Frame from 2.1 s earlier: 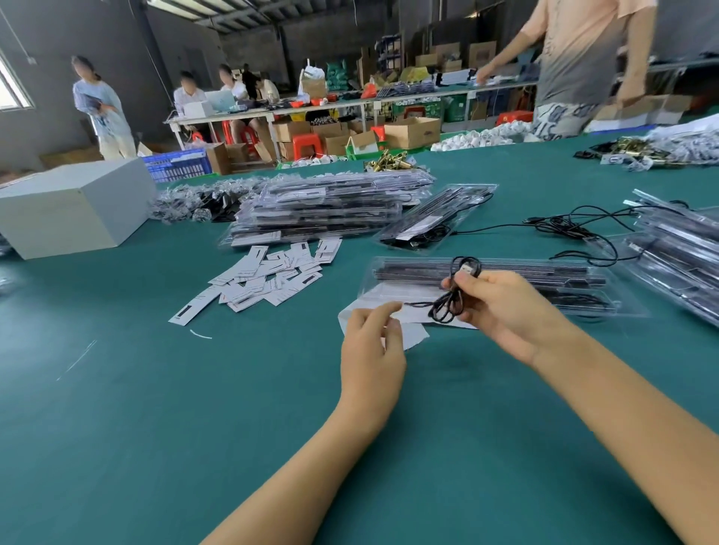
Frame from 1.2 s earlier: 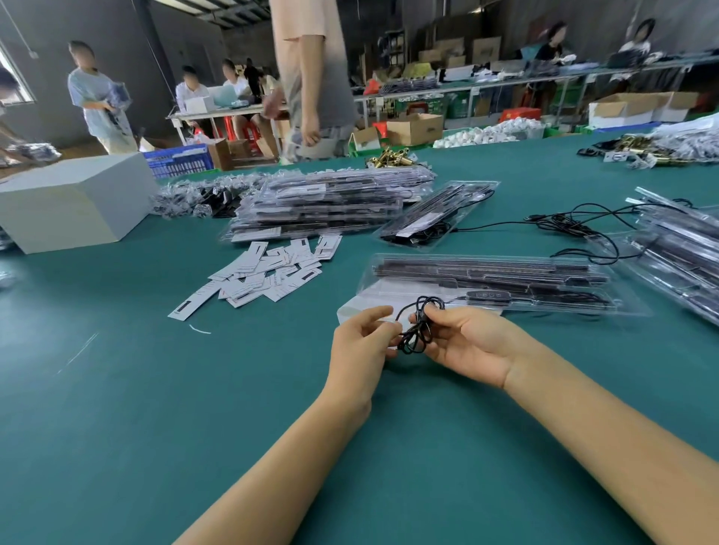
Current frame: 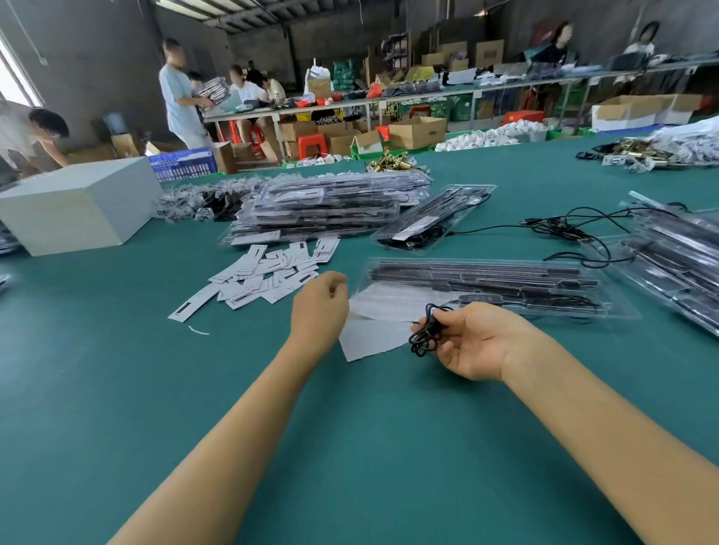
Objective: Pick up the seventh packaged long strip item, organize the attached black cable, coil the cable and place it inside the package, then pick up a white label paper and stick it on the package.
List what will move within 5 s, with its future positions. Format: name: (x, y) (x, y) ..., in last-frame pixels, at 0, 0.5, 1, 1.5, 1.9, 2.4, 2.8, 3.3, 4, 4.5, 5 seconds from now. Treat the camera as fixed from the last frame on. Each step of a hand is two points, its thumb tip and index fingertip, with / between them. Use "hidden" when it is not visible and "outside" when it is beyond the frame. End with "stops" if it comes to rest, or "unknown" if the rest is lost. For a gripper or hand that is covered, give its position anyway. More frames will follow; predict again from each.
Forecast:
clear blister pack of black strips: (490, 289) (497, 285) (418, 207) (355, 267) (364, 293) (360, 292) (361, 294) (359, 294) (353, 296) stops
coiled black USB cable: (428, 330) (430, 319) (419, 308) (437, 320) (445, 312) (440, 310) (433, 310) (442, 318) (431, 323) (432, 329) (430, 334)
left hand: (338, 283)/(345, 278) (362, 300)/(364, 294) (350, 318)/(345, 279) (397, 355)/(389, 331) (422, 360)/(425, 396) (417, 356)/(393, 351) (406, 342)/(394, 370) (415, 365)/(394, 368) (394, 345)/(377, 360) (391, 354)/(378, 366) (397, 360)/(382, 369)
right hand: (427, 319)/(418, 324) (427, 304)/(422, 308) (409, 290)/(398, 300) (427, 312)/(416, 319) (435, 300)/(426, 306) (431, 296)/(423, 302) (419, 301)/(416, 309) (425, 309)/(423, 317) (417, 313)/(414, 319) (414, 321)/(413, 328) (413, 327)/(415, 332)

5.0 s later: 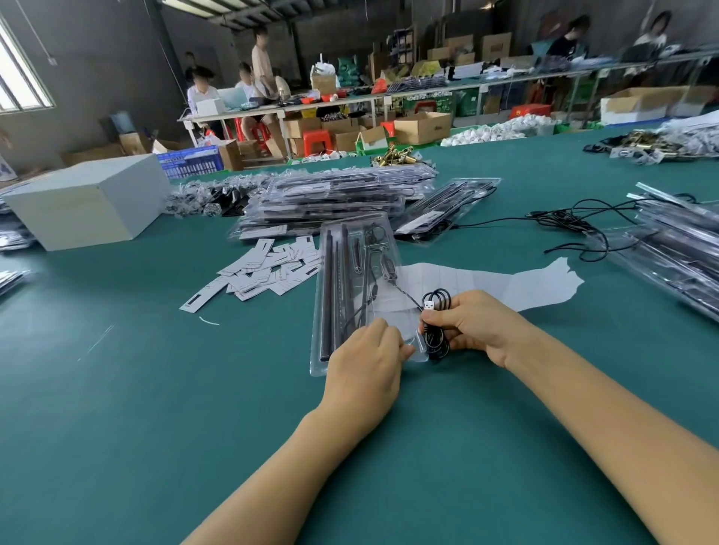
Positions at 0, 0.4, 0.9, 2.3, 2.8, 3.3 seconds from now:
clear blister pack of black strips: (361, 290) (356, 290) (350, 292) stops
coiled black USB cable: (435, 324) (430, 326) (424, 329) (389, 324) (383, 327) (385, 331)
left hand: (403, 348)/(387, 357) (422, 345)/(401, 355) (381, 342)/(390, 336) (360, 317)/(362, 329) stops
right hand: (418, 317)/(420, 321) (414, 320)/(415, 325) (410, 320)/(409, 327) (387, 318)/(397, 323) (381, 317)/(392, 319) (389, 347)/(381, 332)

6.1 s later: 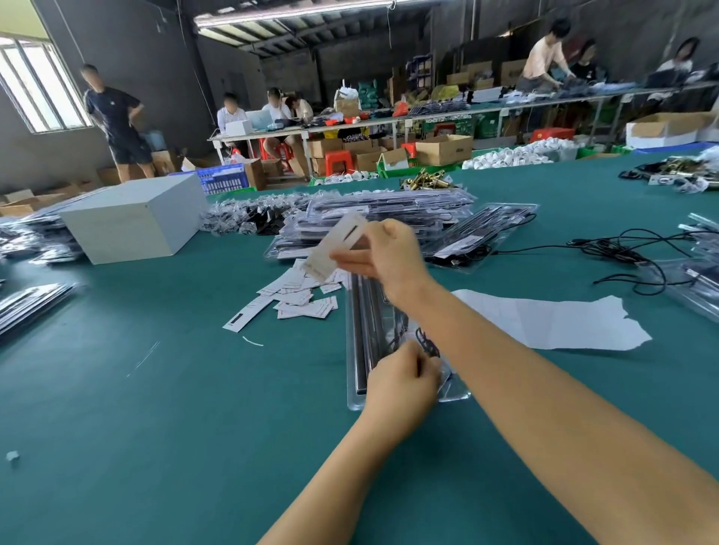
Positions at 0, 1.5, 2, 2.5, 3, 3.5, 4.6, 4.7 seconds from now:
small white insert card: (335, 246) (446, 348) (437, 345) (433, 337) (433, 338) stops
left hand: (426, 355)/(420, 373) (419, 355)/(422, 369) (420, 353)/(423, 368) (421, 352)/(423, 368) (430, 355)/(425, 372) (461, 430)/(462, 392) (455, 428)/(457, 419) (457, 443)/(459, 430)
right hand: (359, 228)/(356, 236) (452, 346)/(451, 346) (443, 340)/(442, 347) (439, 335)/(443, 341) (431, 345)/(439, 337) (446, 351)/(446, 340) (450, 342)/(440, 338) (451, 334)/(455, 336)

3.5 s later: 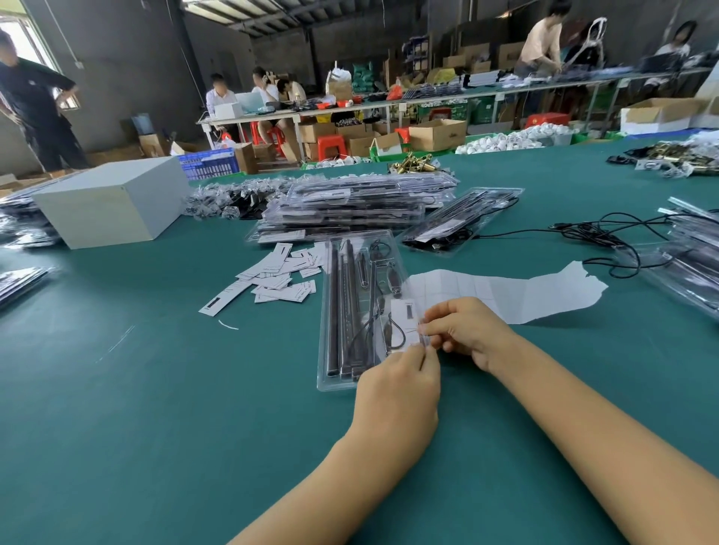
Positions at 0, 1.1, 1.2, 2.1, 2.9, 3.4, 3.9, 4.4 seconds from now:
clear blister pack of black strips: (366, 306) (367, 305) (367, 305) (366, 300) (348, 238) (347, 233) (346, 249) (349, 247)
coiled black USB cable: (397, 336) (397, 335) (397, 335) (400, 324) (406, 301) (406, 301) (403, 298) (411, 279)
small white insert card: (404, 324) (403, 325) (403, 325) (401, 313) (405, 279) (406, 279) (402, 279) (406, 260)
left hand: (428, 410)/(431, 373) (423, 409)/(423, 399) (424, 423)/(425, 410) (338, 317)/(328, 338) (384, 330)/(362, 304) (385, 329)/(363, 307) (382, 323)/(360, 305) (378, 309)/(368, 292)
right hand: (419, 334)/(420, 323) (423, 325)/(414, 321) (424, 317)/(428, 319) (425, 341)/(425, 337) (414, 334)/(414, 328) (419, 338)/(414, 331) (412, 329)/(412, 325) (424, 305)/(423, 295)

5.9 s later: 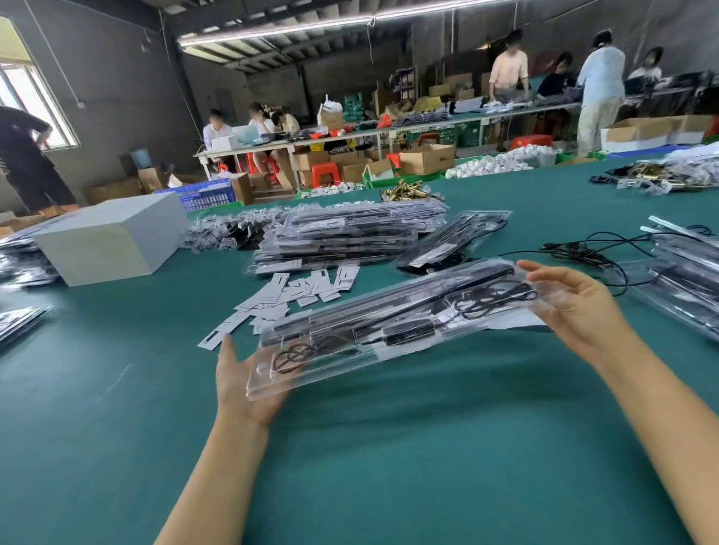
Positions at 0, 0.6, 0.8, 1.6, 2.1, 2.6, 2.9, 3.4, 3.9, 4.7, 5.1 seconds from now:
clear blister pack of black strips: (399, 320) (417, 358) (425, 362) stops
coiled black USB cable: (491, 300) (494, 358) (499, 361) (497, 361) (511, 367) stops
small white insert card: (474, 311) (487, 361) (490, 366) (489, 365) (513, 373) stops
long white barcode label sheet: (503, 320) (503, 320) (503, 320) (525, 262) (405, 310) (380, 307) (381, 317) (397, 353) (390, 372) (396, 376) (405, 367)
small white barcode sticker: hidden hidden hidden hidden hidden hidden hidden (380, 325) (383, 339) (395, 342) (412, 331)
left hand: (250, 321)/(293, 317) (304, 346)/(283, 369) (303, 349)/(291, 337) (331, 352)/(320, 336) (366, 337)/(353, 371) (343, 345)/(332, 326) (373, 351)/(347, 326) (383, 357)/(384, 345) (389, 360)/(392, 354) (392, 363)/(399, 354) (389, 364)/(400, 351)
right hand: (523, 303)/(527, 286) (519, 333)/(522, 317) (518, 329)/(527, 325) (617, 240)/(616, 241) (384, 366)/(381, 367) (401, 329)/(429, 327) (431, 315)/(441, 297) (425, 330)/(419, 313) (393, 352)/(391, 331) (390, 347)/(392, 342) (415, 319)/(414, 322)

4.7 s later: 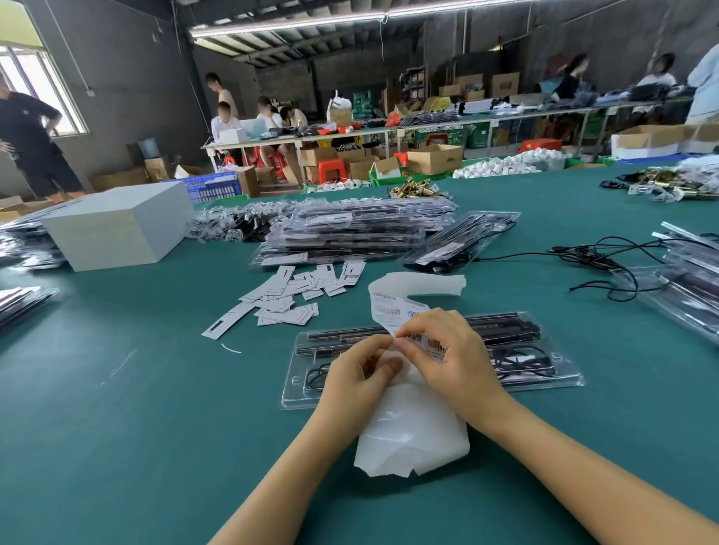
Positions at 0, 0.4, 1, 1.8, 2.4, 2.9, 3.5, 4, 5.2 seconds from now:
clear blister pack of black strips: (433, 360) (433, 360) (433, 360) (433, 360) (447, 357) (447, 356) (448, 356) (448, 356) (444, 361)
coiled black USB cable: (520, 364) (520, 364) (520, 364) (520, 364) (509, 364) (508, 363) (511, 363) (513, 363) (544, 359)
small white insert card: (517, 372) (517, 372) (517, 372) (517, 372) (500, 370) (498, 368) (500, 368) (500, 369) (540, 362)
long white barcode label sheet: (404, 371) (414, 362) (328, 314) (311, 307) (315, 309) (319, 308) (323, 309) hidden (300, 303)
small white barcode sticker: (402, 338) (420, 327) (480, 286) (394, 345) (351, 375) (345, 375) (347, 377) hidden (353, 372)
left hand: (397, 359)/(405, 350) (395, 360)/(406, 347) (310, 331)/(285, 312) (308, 332)/(295, 295) (326, 352)/(304, 300) (333, 358)/(313, 304) (342, 360)/(325, 303) unknown
right hand: (396, 343)/(399, 337) (422, 316)/(422, 319) (476, 301)/(479, 295) (392, 339)/(399, 347) (346, 360)/(360, 371) (341, 358)/(355, 368) (343, 359)/(370, 341) (344, 366)/(375, 346) (423, 398)/(409, 339)

